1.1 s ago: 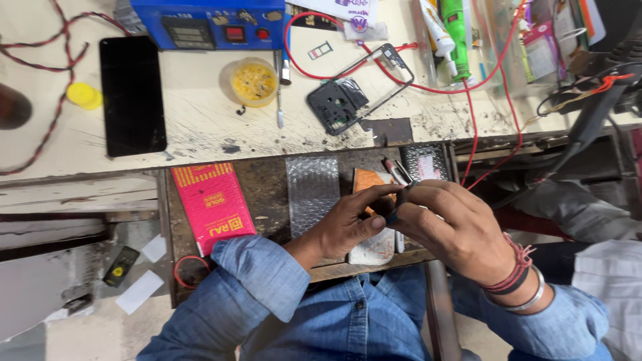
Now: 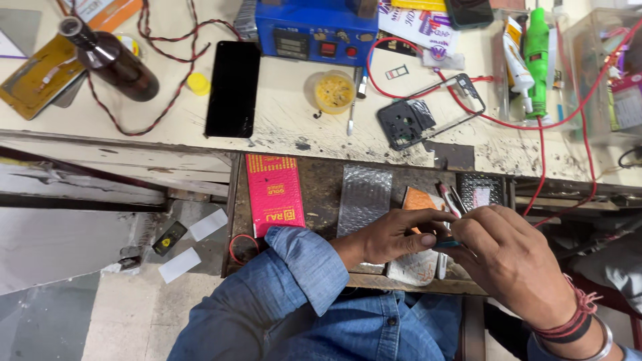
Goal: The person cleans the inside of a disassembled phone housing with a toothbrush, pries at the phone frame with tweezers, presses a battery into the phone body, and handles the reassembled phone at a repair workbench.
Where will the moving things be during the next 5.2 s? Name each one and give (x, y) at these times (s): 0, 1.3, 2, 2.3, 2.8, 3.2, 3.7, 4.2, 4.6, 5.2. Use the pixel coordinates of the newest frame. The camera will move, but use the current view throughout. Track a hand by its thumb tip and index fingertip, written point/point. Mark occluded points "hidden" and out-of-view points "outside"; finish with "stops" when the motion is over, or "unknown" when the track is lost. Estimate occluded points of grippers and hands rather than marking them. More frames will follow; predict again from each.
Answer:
phone display panel with orange flex cable: (232, 89) (226, 101) (243, 111) (242, 109) (249, 125) (293, 189) (287, 173) stops
teal phone body: (453, 241) (427, 240) (432, 238) (431, 238) (431, 241) (434, 247) stops
left hand: (433, 241)/(453, 219) (187, 122)/(191, 97) (237, 116)/(208, 103) (235, 117)/(226, 104) (253, 145)/(220, 113) (304, 203)/(302, 193) (285, 188)/(297, 205) (285, 195)/(304, 179) stops
right hand: (451, 255)/(456, 232) (453, 248)/(464, 230) (458, 246)/(473, 228) (459, 247)/(473, 229) (454, 249)/(472, 232) (462, 251)/(480, 238) (466, 252)/(489, 241) (468, 251)/(493, 245) (466, 251)/(493, 244) (464, 250)/(489, 241)

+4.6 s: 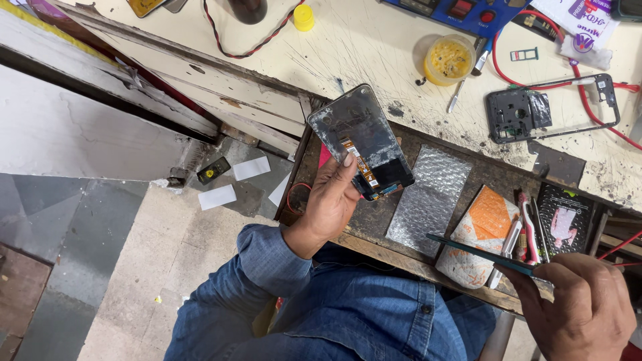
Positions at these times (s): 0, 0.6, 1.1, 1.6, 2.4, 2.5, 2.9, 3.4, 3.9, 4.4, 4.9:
phone display panel with orange flex cable: (360, 142) (360, 141) (361, 141) (357, 140) (353, 138) (352, 138) (351, 138) (349, 137) (348, 138) (346, 136) (338, 71)
left hand: (348, 157)/(374, 141) (345, 156)/(371, 143) (344, 151)/(373, 135) (341, 151)/(368, 133) (340, 157)/(365, 132) (340, 159)/(367, 132) (339, 157)/(366, 131) (337, 156)/(359, 125) (336, 157)/(362, 127) (333, 152)/(362, 127) (330, 81)/(312, 53)
right hand: (515, 269)/(552, 271) (513, 267)/(549, 267) (512, 267)/(549, 263) (514, 267)/(552, 267) (513, 266)/(553, 268) (513, 266)/(553, 267) (514, 265)/(554, 266) (512, 265)/(552, 265) (513, 265)/(552, 267) (510, 263)/(552, 265) (494, 263)/(522, 257)

